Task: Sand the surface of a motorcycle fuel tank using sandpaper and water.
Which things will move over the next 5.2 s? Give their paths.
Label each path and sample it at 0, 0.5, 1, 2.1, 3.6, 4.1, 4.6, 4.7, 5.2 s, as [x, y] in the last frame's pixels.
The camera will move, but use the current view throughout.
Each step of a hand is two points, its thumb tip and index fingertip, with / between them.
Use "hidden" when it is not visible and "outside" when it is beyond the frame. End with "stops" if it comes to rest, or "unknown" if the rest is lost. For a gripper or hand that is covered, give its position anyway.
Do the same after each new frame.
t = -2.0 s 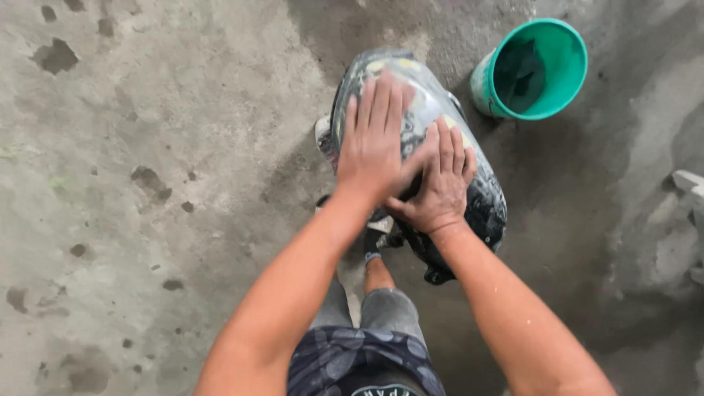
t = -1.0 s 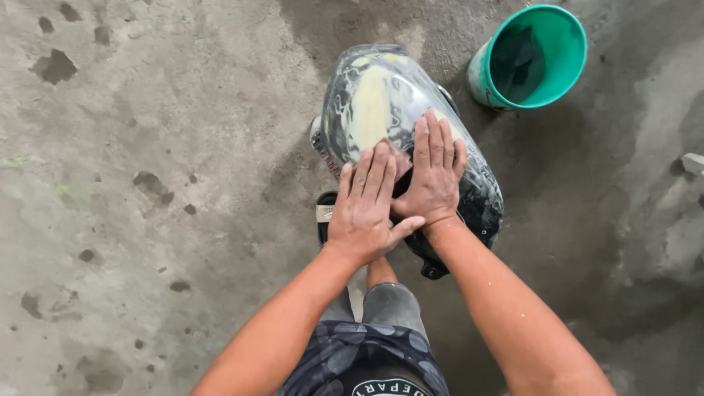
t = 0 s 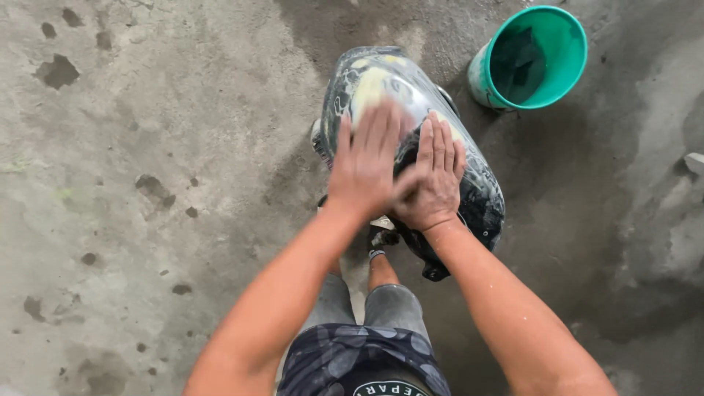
reddish sandpaper block: [388, 125] [385, 94] [385, 109] [385, 152] [349, 170] [321, 168] [320, 158] [320, 153] [372, 143]
left hand: [424, 168]/[392, 109] [428, 136]/[402, 76] [418, 167]/[394, 106] [411, 192]/[389, 132] [341, 182]/[332, 151] [307, 163]/[325, 144] [306, 160]/[322, 140] [308, 157]/[321, 142] [384, 162]/[378, 125]
right hand: [388, 179]/[431, 123] [371, 197]/[433, 129] [372, 201]/[428, 129] [376, 191]/[429, 135] [362, 159]/[399, 80] [374, 133]/[389, 84] [358, 139]/[376, 87] [355, 185]/[351, 157] [401, 173]/[431, 121]

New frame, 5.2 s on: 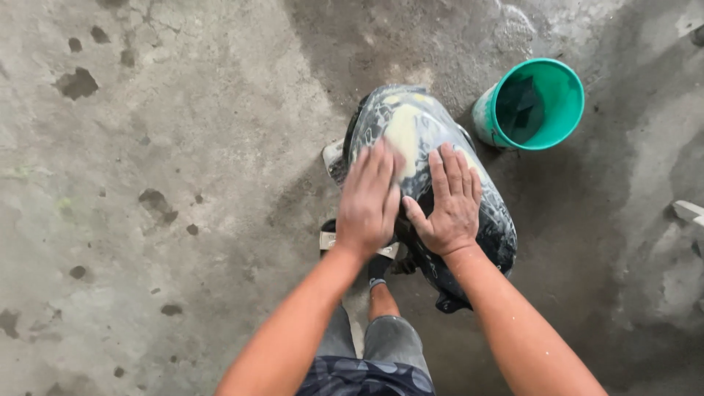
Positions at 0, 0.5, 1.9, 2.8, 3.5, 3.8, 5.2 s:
reddish sandpaper block: [381, 166] [376, 178] [388, 162] [392, 118] [376, 161] [390, 105] [400, 189]
left hand: [392, 185]/[387, 150] [404, 216]/[379, 162] [420, 199]/[392, 147] [423, 152]/[408, 103] [412, 201]/[378, 143] [422, 136]/[408, 100] [422, 236]/[406, 180]
right hand: [406, 197]/[437, 149] [410, 197]/[435, 153] [410, 200]/[435, 155] [402, 207]/[431, 157] [400, 209]/[430, 160] [400, 208]/[430, 159] [432, 186]/[442, 152]

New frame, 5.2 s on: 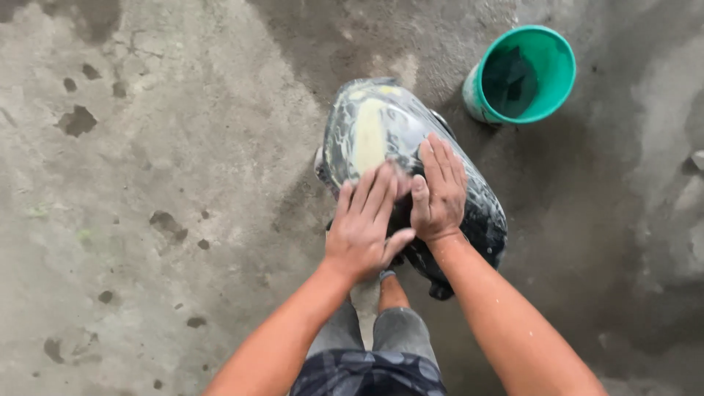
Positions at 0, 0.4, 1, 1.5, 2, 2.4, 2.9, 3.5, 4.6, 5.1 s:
reddish sandpaper block: [386, 187] [388, 187] [387, 150] [380, 121] [390, 161] [390, 145] [373, 176] [379, 125] [386, 188] [386, 136]
left hand: [414, 232]/[392, 176] [406, 225]/[395, 176] [399, 183]/[398, 138] [398, 145]/[383, 103] [411, 193]/[394, 146] [408, 187]/[400, 134] [387, 208]/[374, 159] [401, 170]/[394, 122] [395, 216]/[387, 171] [403, 169]/[394, 126]

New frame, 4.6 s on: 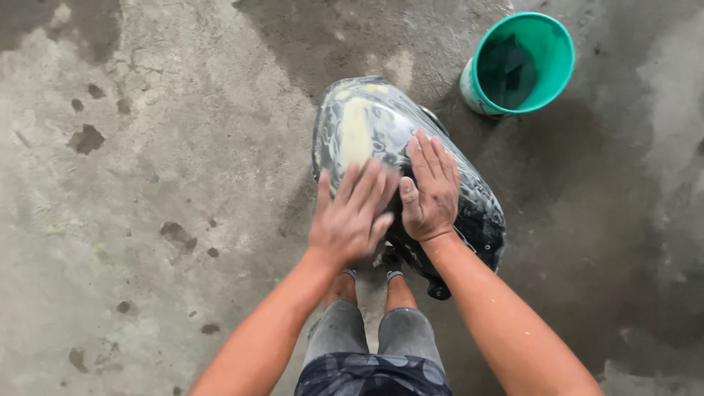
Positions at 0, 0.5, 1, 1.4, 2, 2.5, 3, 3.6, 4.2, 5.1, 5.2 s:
reddish sandpaper block: [377, 187] [373, 134] [377, 162] [370, 154] [375, 153] [369, 111] [376, 106] [319, 179] [314, 182] [354, 143] [358, 146]
left hand: [388, 215]/[377, 170] [393, 166]/[381, 123] [394, 197]/[375, 150] [387, 183]/[369, 138] [385, 172]/[375, 133] [389, 145]/[376, 102] [394, 123]/[376, 82] [308, 183]/[312, 147] [288, 187]/[316, 162] [361, 163]/[346, 125] [381, 168]/[354, 128]
right hand: [401, 178]/[411, 138] [399, 179]/[411, 139] [400, 176]/[414, 135] [401, 175]/[413, 133] [398, 176]/[414, 134] [398, 178]/[414, 136] [403, 182]/[418, 140] [353, 146]/[363, 101] [356, 170]/[354, 128] [417, 197]/[421, 154] [422, 183]/[440, 135]

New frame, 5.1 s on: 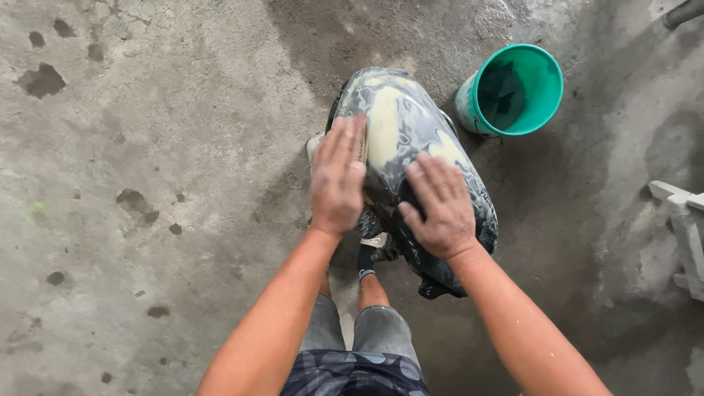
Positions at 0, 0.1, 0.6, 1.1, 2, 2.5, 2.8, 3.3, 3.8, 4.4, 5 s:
reddish sandpaper block: [352, 143] [354, 146] [376, 130] [389, 183] [365, 112] [391, 152] [378, 105] [401, 152] [402, 165] [372, 107] [402, 141]
left hand: [357, 165]/[345, 122] [374, 172]/[353, 128] [416, 171]/[380, 121] [428, 210]/[390, 160] [423, 131]/[365, 96] [441, 175]/[390, 133] [439, 130]/[375, 85] [461, 183]/[401, 135] [460, 190]/[401, 147] [431, 116]/[359, 84] [454, 164]/[397, 119]
right hand: [403, 206]/[414, 165] [410, 193]/[435, 149] [413, 187]/[437, 143] [421, 179]/[443, 134] [420, 175]/[445, 130] [423, 176]/[452, 131] [429, 175]/[448, 135] [433, 173]/[452, 135] [432, 173]/[448, 136] [435, 174]/[451, 137] [428, 172]/[447, 132]

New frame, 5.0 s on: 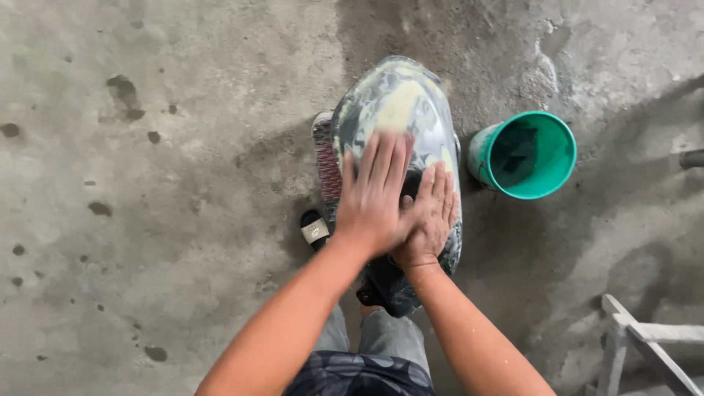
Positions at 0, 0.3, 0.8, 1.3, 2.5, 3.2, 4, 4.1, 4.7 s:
reddish sandpaper block: [392, 160] [380, 189] [379, 158] [381, 110] [399, 107] [378, 175] [358, 190] [376, 156] [375, 137]
left hand: [429, 199]/[395, 138] [420, 234]/[384, 170] [422, 196]/[381, 136] [430, 151]/[388, 89] [440, 147]/[415, 83] [407, 208]/[381, 154] [375, 211]/[366, 165] [392, 185]/[387, 137] [391, 166]/[384, 119]
right hand: [403, 197]/[433, 167] [407, 196]/[431, 167] [406, 199]/[433, 168] [406, 198]/[432, 167] [407, 203]/[433, 172] [403, 204]/[434, 172] [408, 224]/[437, 193] [409, 223]/[439, 192] [401, 226]/[433, 194]

